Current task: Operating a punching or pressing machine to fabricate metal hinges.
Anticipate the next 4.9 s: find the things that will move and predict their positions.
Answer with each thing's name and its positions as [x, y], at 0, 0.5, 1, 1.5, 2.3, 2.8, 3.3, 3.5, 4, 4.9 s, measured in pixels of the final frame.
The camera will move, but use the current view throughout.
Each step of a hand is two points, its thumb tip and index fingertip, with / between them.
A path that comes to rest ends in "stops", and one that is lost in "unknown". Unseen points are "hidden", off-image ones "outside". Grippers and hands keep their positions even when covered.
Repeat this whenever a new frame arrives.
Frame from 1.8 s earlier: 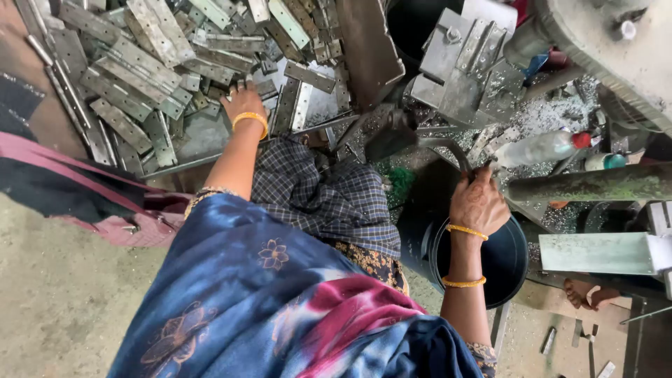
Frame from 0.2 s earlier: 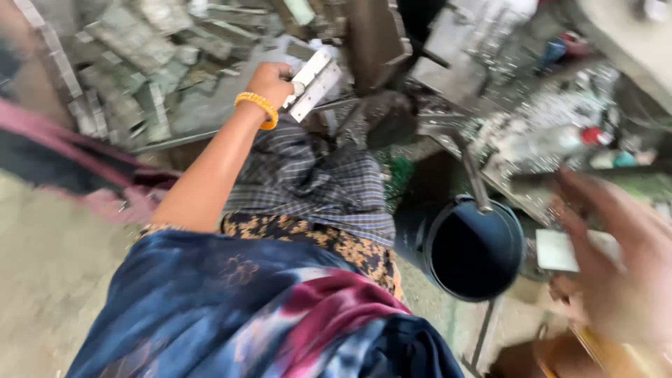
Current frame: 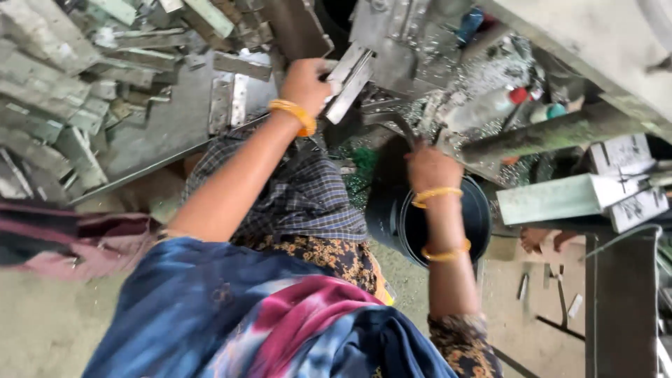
bent metal press lever: [407, 131] [404, 133] [387, 159] [391, 161] [396, 161] [413, 143] [405, 145] [406, 143] [408, 143] [403, 150]
steel hinge: [348, 82] [402, 31] [394, 27] [396, 26] [410, 8] [389, 72] [402, 54] [398, 55] [403, 39] [398, 19]
left hand: [333, 83]/[333, 63] [387, 92]/[385, 86] [387, 77]/[383, 77] [395, 76]/[389, 74] [404, 37]/[399, 32] [389, 100]/[390, 86] [393, 81]/[395, 56] [387, 89]/[387, 80] [395, 75]/[392, 69] [401, 39]/[394, 37]
right hand: [414, 149]/[427, 148] [404, 152]/[418, 146] [383, 173]/[392, 179] [388, 179]/[396, 181] [391, 168]/[401, 174] [414, 149]/[426, 146] [398, 159]/[413, 161] [398, 158]/[413, 163] [402, 157]/[414, 163] [399, 167]/[409, 170]

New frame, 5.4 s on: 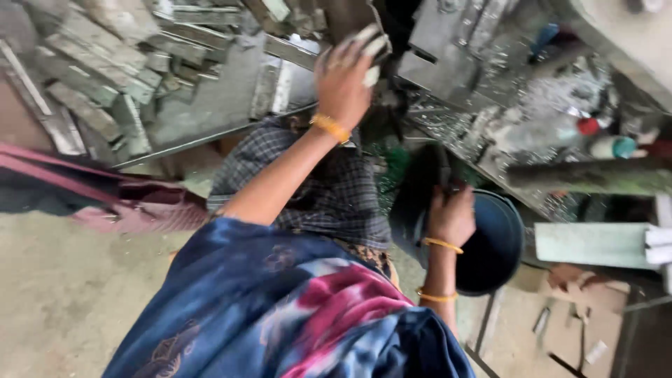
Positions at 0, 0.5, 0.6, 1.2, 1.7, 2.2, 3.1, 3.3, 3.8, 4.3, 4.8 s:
bent metal press lever: [443, 168] [445, 155] [446, 152] [435, 155] [463, 185] [451, 186] [438, 186] [447, 186] [447, 180] [432, 189] [433, 192]
steel hinge: [272, 89] [276, 88] [273, 86] [242, 61] [361, 99] [439, 173] [483, 50] [477, 57] [475, 58] [479, 44] [477, 32]
left hand: [363, 74]/[374, 42] [274, 95]/[252, 74] [272, 99]/[252, 77] [242, 76]/[246, 61] [356, 93]/[374, 65] [436, 153]/[434, 141] [452, 98]/[454, 90] [445, 110]/[443, 105] [445, 103]/[438, 102] [454, 85]/[451, 83] [466, 49]/[466, 43]
right hand: [438, 186]/[460, 185] [449, 168]/[466, 172] [449, 167]/[467, 173] [422, 166]/[441, 160] [359, 150]/[390, 110] [449, 183]/[452, 166] [426, 202]/[439, 206] [433, 195]/[442, 201] [434, 194]/[446, 199] [422, 199]/[433, 204] [421, 204]/[431, 205]

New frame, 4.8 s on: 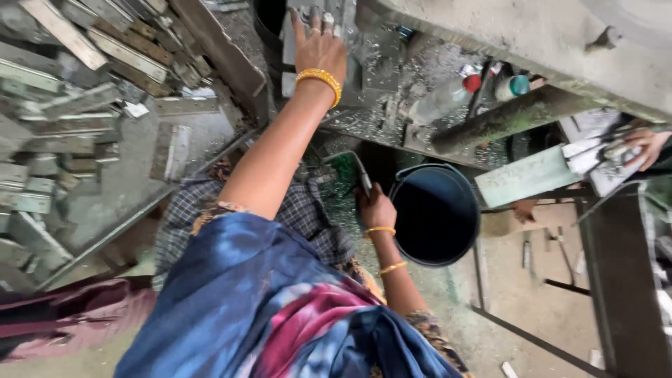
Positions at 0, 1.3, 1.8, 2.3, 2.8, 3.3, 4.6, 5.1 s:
bent metal press lever: [364, 176] [362, 172] [362, 167] [363, 160] [366, 155] [361, 161] [363, 160] [359, 177]
steel hinge: [334, 19] [336, 53] [335, 44] [333, 38] [332, 23] hidden hidden hidden
steel hinge: [170, 152] [170, 152] [170, 152] [170, 152] [170, 152] [170, 152] [322, 69] [325, 51]
left hand: [332, 37]/[332, 32] [332, 96]/[330, 89] [334, 84]/[330, 78] [328, 78]/[325, 94] [333, 42]/[331, 45] [305, 70]/[308, 48] [328, 88]/[322, 84] [334, 93]/[329, 87]
right hand: [361, 191]/[372, 188] [359, 182]/[372, 183] [358, 174]/[372, 178] [362, 167]/[375, 172] [361, 171]/[374, 175] [360, 176]/[371, 178] [368, 175]/[382, 168] [356, 190]/[370, 190]

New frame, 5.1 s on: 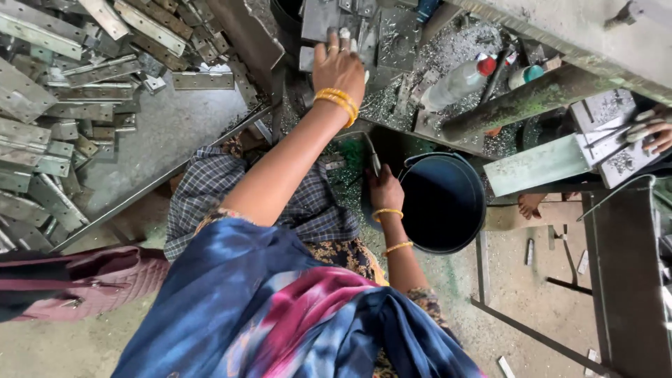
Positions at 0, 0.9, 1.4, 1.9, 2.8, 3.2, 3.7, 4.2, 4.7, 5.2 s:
bent metal press lever: [374, 158] [370, 151] [378, 151] [376, 150] [383, 144] [384, 137] [382, 137] [375, 154] [368, 152] [353, 152]
steel hinge: [355, 26] [353, 27] [357, 18] [361, 35] [369, 66] [357, 37] [350, 26] [357, 19] outside outside
left hand: [357, 73]/[352, 67] [356, 70]/[348, 65] [346, 48]/[343, 50] [349, 27]/[351, 23] [368, 98]/[349, 80] [361, 74]/[355, 70] [353, 71]/[350, 69] [351, 54]/[352, 53] [348, 35]/[347, 20] [325, 32]/[320, 8]
right hand: [370, 172]/[382, 174] [371, 169]/[381, 169] [368, 164]/[380, 168] [370, 168]/[383, 170] [371, 155]/[391, 151] [375, 151]/[395, 151] [380, 161]/[393, 160] [370, 164]/[384, 169] [364, 169]/[377, 170] [370, 158]/[387, 139]

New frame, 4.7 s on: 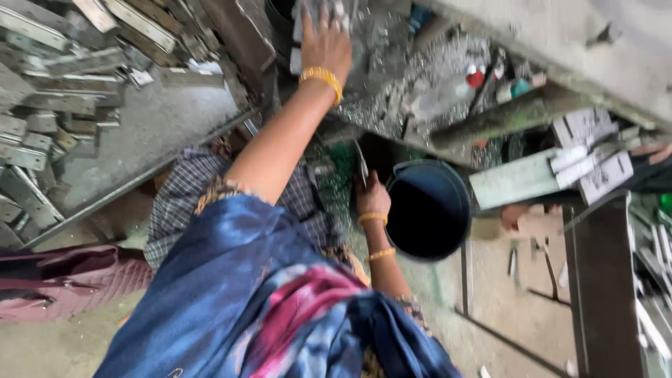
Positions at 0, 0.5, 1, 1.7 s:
bent metal press lever: [362, 166] [348, 168] [253, 313] [253, 313]
steel hinge: [338, 11] outside hidden hidden
left hand: [346, 51]/[346, 36] [323, 47]/[320, 24] outside outside
right hand: [358, 182]/[371, 183] [364, 173]/[382, 154] [342, 249]/[353, 225] [334, 252]/[354, 227]

